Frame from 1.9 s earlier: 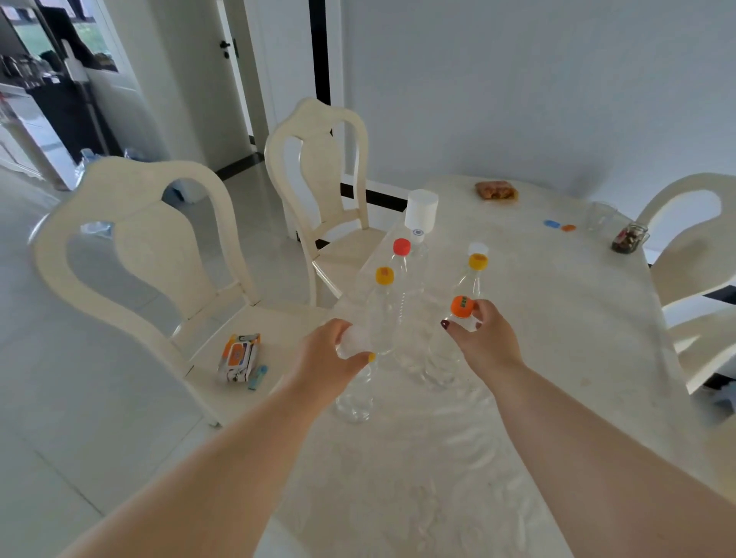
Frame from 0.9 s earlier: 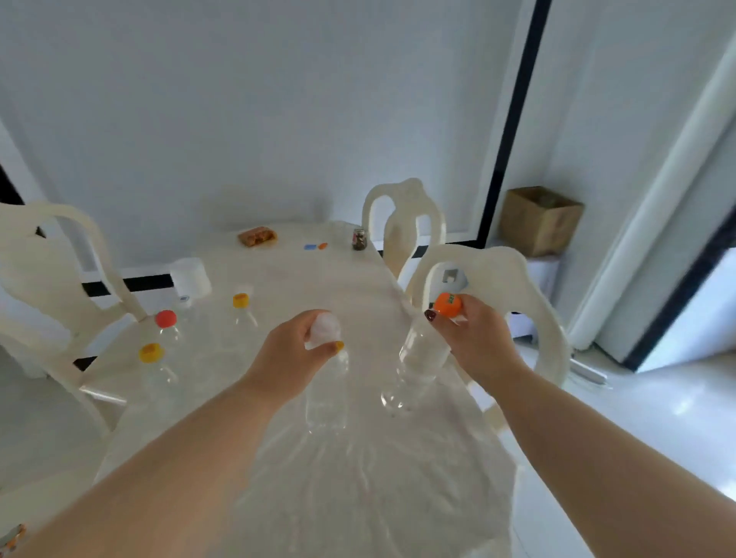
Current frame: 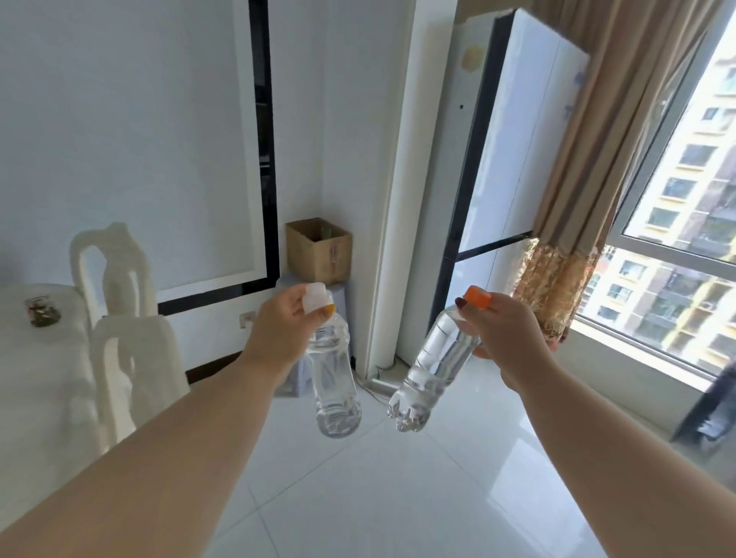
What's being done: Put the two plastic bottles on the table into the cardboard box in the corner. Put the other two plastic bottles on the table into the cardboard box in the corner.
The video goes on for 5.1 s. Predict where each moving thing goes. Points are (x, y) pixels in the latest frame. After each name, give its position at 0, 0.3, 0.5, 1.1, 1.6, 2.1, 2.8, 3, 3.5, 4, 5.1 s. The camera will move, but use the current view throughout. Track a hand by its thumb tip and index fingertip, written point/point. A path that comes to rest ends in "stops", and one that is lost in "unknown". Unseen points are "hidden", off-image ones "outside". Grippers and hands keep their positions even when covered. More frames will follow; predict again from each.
clear bottle with translucent cap: (331, 366) (348, 287) (351, 248) (340, 207) (312, 197) (306, 225) (303, 236) (302, 236) (302, 232) (306, 206) hidden
clear bottle with orange cap: (437, 361) (417, 291) (404, 256) (371, 203) (332, 195) (320, 226) (315, 236) (315, 237) (315, 234) (317, 203) hidden
left hand: (331, 305)/(323, 289) (351, 250)/(346, 237) (352, 220)/(349, 209) (336, 194)/(329, 187) (312, 188)/(304, 181) (310, 220)/(305, 214) (300, 233)/(299, 229) (298, 233)/(299, 229) (302, 226)/(298, 220) (298, 199)/(290, 188) (330, 245)/(315, 216)
right hand: (458, 301)/(460, 308) (432, 249)/(433, 258) (415, 222)/(419, 231) (370, 184)/(372, 186) (333, 183)/(336, 187) (318, 219)/(320, 218) (316, 227)/(314, 227) (318, 227)/(315, 227) (314, 225)/(314, 221) (312, 193)/(311, 185) (329, 217)/(318, 199)

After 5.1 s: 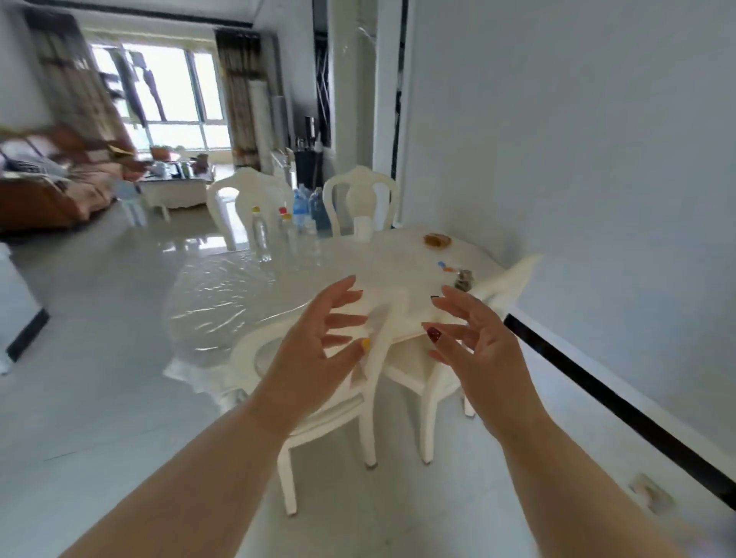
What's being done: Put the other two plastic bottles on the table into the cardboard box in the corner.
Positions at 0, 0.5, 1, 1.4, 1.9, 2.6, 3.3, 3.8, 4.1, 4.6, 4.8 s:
clear bottle with yellow cap: (261, 236) (261, 236) (261, 236) (261, 236) (261, 236) (261, 236) (257, 228) (231, 220) (181, 251) (89, 333) (118, 384)
clear bottle with yellow cap: hidden (292, 238) (292, 238) (292, 238) (292, 238) (292, 238) (275, 232) (219, 234) (139, 269) outside outside
left hand: (364, 345)/(357, 281) outside outside (65, 222)/(59, 193) (168, 202)/(173, 180) (258, 214)/(265, 205) (256, 212)/(263, 212) (231, 199)/(234, 199) (177, 222)/(178, 225) (69, 299)/(64, 293) (88, 343)/(102, 353)
right hand: (432, 328)/(444, 285) (48, 320)/(51, 276) (46, 256)/(41, 228) (104, 223)/(104, 202) (183, 208)/(191, 193) (278, 212)/(288, 210) (277, 216)/(276, 213) (212, 205)/(216, 211) (121, 229)/(126, 236) outside outside

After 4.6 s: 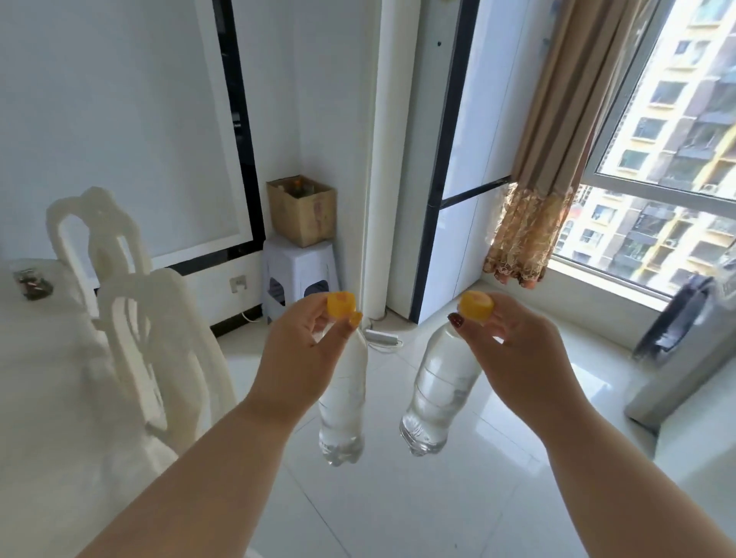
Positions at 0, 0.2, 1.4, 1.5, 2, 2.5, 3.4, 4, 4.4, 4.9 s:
clear bottle with yellow cap: (343, 387) (377, 314) (326, 150) (317, 148) (298, 154) (292, 194) (291, 202) (291, 196) (291, 167) hidden
clear bottle with yellow cap: (443, 380) (453, 314) (352, 148) (341, 147) (310, 154) (308, 191) (306, 199) (305, 191) (307, 182) (307, 182)
left hand: (357, 314)/(358, 308) (389, 257)/(387, 255) (324, 135)/(323, 131) (316, 133)/(315, 129) (301, 142)/(300, 142) (294, 185)/(292, 185) (289, 196)/(289, 195) (291, 191)/(283, 183) (280, 155)/(270, 147) (270, 134)/(256, 120)
right hand: (456, 320)/(457, 312) (459, 264)/(463, 259) (350, 132)/(351, 131) (339, 131)/(340, 131) (308, 145)/(309, 147) (306, 186)/(307, 185) (306, 195)/(305, 193) (303, 190)/(300, 183) (295, 156)/(294, 147) (278, 133)/(274, 120)

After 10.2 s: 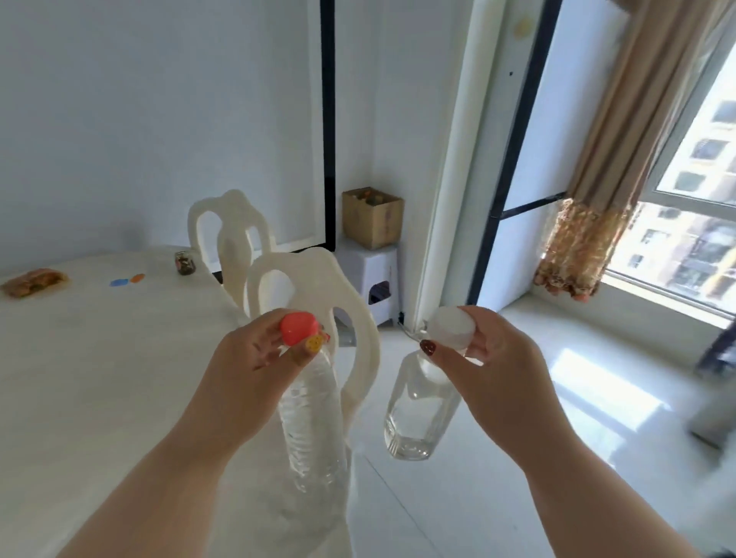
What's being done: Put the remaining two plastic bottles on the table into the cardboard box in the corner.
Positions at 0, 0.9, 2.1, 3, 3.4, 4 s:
ribbed clear bottle with red cap: (311, 408) (467, 223) (377, 150) (370, 207) (371, 218) hidden
squarish clear bottle with wide white cap: (424, 391) (517, 224) (401, 152) (382, 209) (383, 219) hidden
left hand: (322, 341)/(324, 334) (482, 190)/(478, 190) (383, 131)/(379, 130) (374, 194)/(371, 194) (373, 209)/(370, 207) (371, 210)/(370, 211)
right hand: (425, 349)/(435, 331) (520, 196)/(528, 186) (400, 136)/(402, 134) (379, 200)/(380, 196) (384, 208)/(381, 208) (385, 210)/(382, 211)

